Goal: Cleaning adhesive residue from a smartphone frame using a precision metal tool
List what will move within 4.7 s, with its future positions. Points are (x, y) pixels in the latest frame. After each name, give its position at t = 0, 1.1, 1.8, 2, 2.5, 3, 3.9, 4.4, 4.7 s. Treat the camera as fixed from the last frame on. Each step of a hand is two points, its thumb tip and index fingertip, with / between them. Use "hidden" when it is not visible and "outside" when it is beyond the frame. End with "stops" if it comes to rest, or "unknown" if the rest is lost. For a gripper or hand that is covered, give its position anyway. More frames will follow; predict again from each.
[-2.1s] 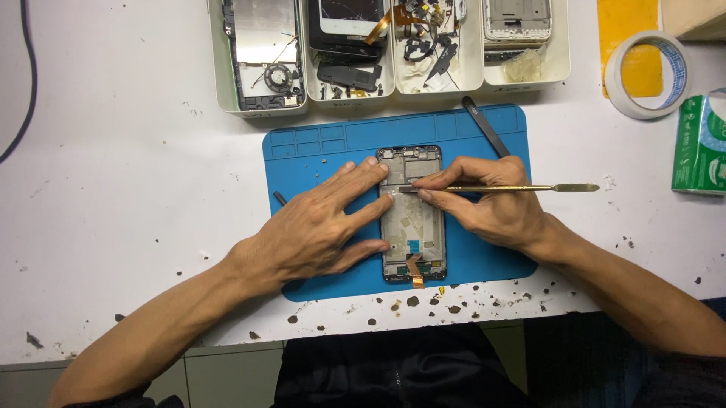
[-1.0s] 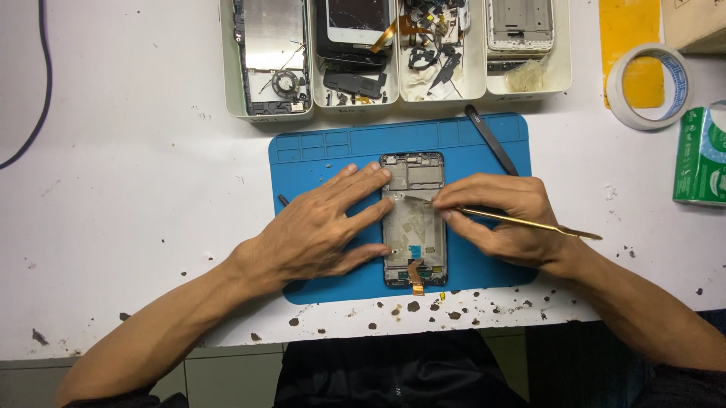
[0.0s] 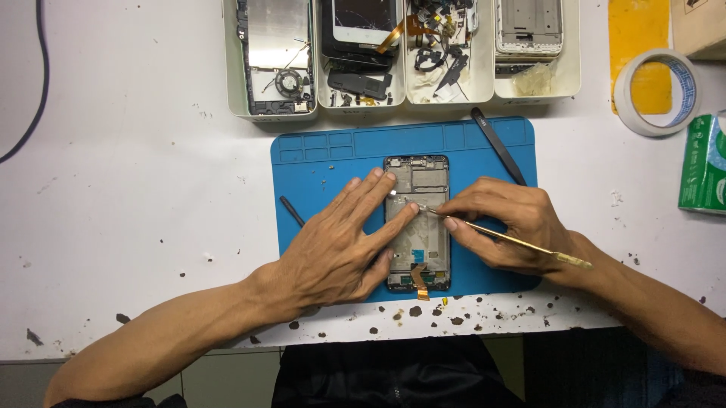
right hand: (445, 222)/(441, 209) (442, 226)/(437, 214) (448, 225)/(443, 205) (446, 221)/(438, 203) (445, 218)/(434, 200) (454, 212)/(440, 194) (443, 221)/(434, 204) stops

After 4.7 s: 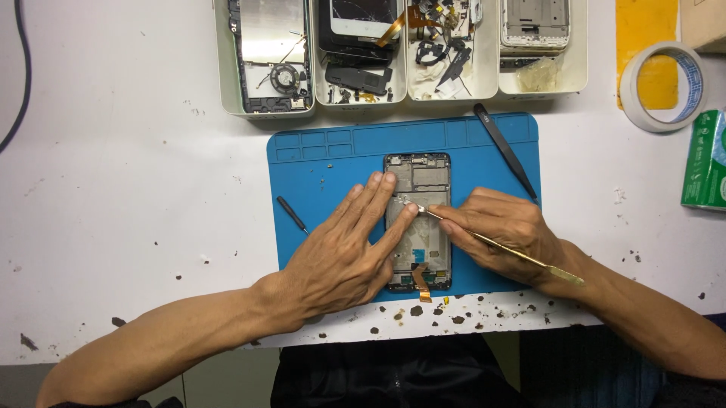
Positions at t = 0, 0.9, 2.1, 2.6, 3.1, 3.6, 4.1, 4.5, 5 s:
gold metal scraper tool: (495, 243) (490, 241) (502, 234) (501, 224) (501, 225) (500, 227) (491, 229) (504, 223) (493, 235)
left hand: (389, 253)/(415, 208) (387, 253)/(415, 209) (388, 254)/(414, 210) (390, 253)/(413, 206) (389, 250)/(411, 205) (388, 253)/(418, 214) (388, 254)/(418, 214) (389, 256)/(417, 217) (395, 254)/(393, 190)

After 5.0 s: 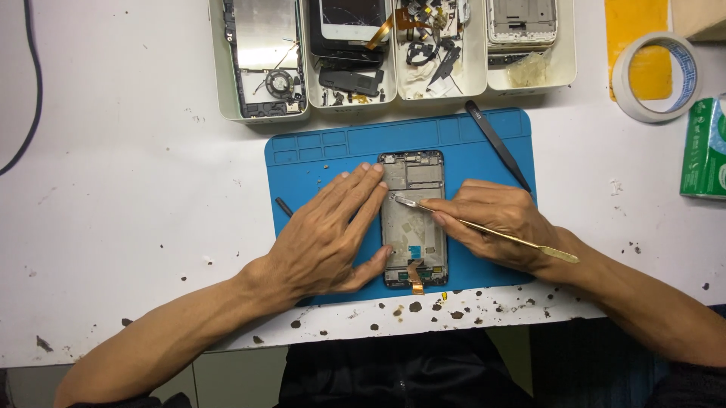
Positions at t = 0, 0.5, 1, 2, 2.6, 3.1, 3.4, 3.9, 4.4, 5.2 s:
gold metal scraper tool: (485, 228) (477, 236) (472, 241) (515, 211) (526, 205) (524, 206) (526, 206) (527, 206) (526, 205) (524, 212)
left hand: (390, 250)/(387, 187) (390, 249)/(389, 186) (391, 248)/(390, 186) (376, 196)/(382, 197) (355, 186)/(346, 186) (329, 165)/(322, 163) (312, 158)/(320, 152) (313, 173)/(315, 168) (318, 169)/(332, 158) (339, 186)/(339, 181)
right hand: (436, 215)/(422, 198) (433, 221)/(422, 203) (430, 224)/(422, 205) (461, 190)/(442, 184) (473, 181)/(453, 175) (471, 182)/(451, 177) (471, 181)/(453, 175) (472, 183)/(453, 175) (472, 182)/(452, 174) (470, 190)/(450, 171)

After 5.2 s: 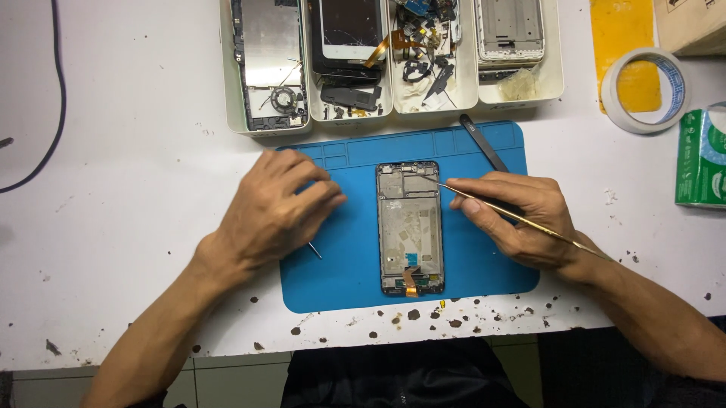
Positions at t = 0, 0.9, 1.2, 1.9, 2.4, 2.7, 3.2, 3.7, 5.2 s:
gold metal scraper tool: (516, 219) (482, 230) (481, 230) (471, 235) (474, 242) (479, 258) (480, 246) (478, 234) (533, 226)
left hand: (339, 196)/(339, 190) (390, 256)/(381, 218) (389, 258)/(378, 216) (384, 258)/(387, 210) (386, 268)/(395, 216) (386, 273)/(396, 227) (384, 255)/(387, 207) (381, 253)/(374, 216) (377, 195)/(438, 175)
right hand: (464, 198)/(445, 180) (441, 224)/(430, 194) (441, 225)/(430, 195) (437, 268)/(425, 198) (436, 261)/(427, 208) (438, 267)/(424, 228) (442, 257)/(430, 216) (441, 255)/(433, 199) (498, 211)/(498, 169)

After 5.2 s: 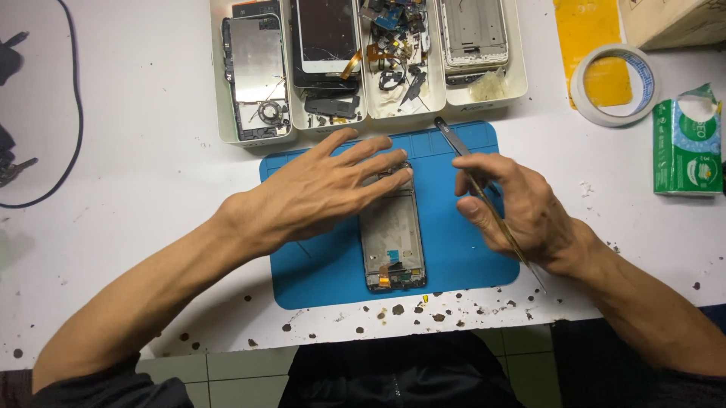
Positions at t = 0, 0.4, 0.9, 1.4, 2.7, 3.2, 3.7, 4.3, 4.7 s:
gold metal scraper tool: (495, 213) (505, 188) (507, 143) (421, 217) (493, 186) (481, 170) (484, 182) (487, 209) (489, 212)
smartphone frame with orange flex cable: (391, 227) (391, 225) (388, 226) (383, 228) (389, 208) (384, 205) stops
left hand: (356, 194)/(410, 172) (364, 215)/(399, 176) (392, 286)/(396, 274) (385, 297)/(386, 289) (344, 251)/(324, 211) (341, 244)/(325, 206) (338, 240)/(322, 204) (354, 239)/(357, 211) (355, 238)/(358, 210)
right hand: (462, 201)/(459, 162) (467, 185)/(465, 167) (467, 158)/(445, 178) (412, 263)/(376, 208) (468, 194)/(472, 177) (510, 238)/(471, 167) (469, 195)/(436, 165) (463, 233)/(417, 212) (477, 235)/(418, 216)

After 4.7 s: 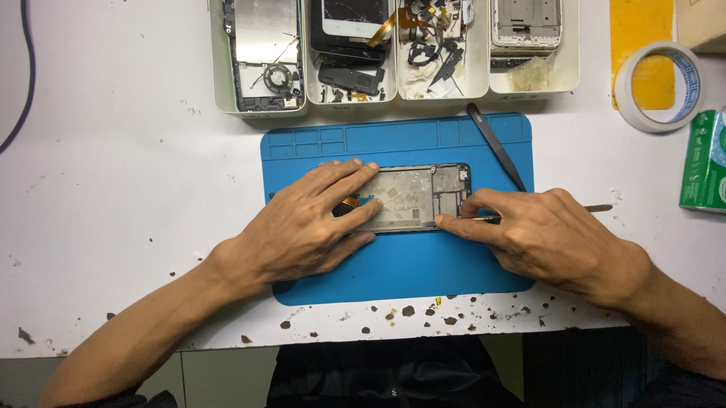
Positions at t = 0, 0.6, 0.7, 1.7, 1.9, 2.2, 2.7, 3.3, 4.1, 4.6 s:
left hand: (373, 237)/(378, 205) (374, 235)/(377, 207) (375, 236)/(375, 206) (379, 238)/(414, 220) (383, 241)/(413, 220) (388, 238)/(403, 209) (393, 238)/(392, 185) stops
right hand: (498, 237)/(438, 213) (511, 218)/(446, 199) (501, 226)/(442, 205) (485, 239)/(428, 217) (483, 238)/(428, 218) (491, 228)/(437, 210) (490, 241)/(431, 216) (479, 236)/(426, 215) (489, 239)/(428, 217) (478, 233)/(425, 216)

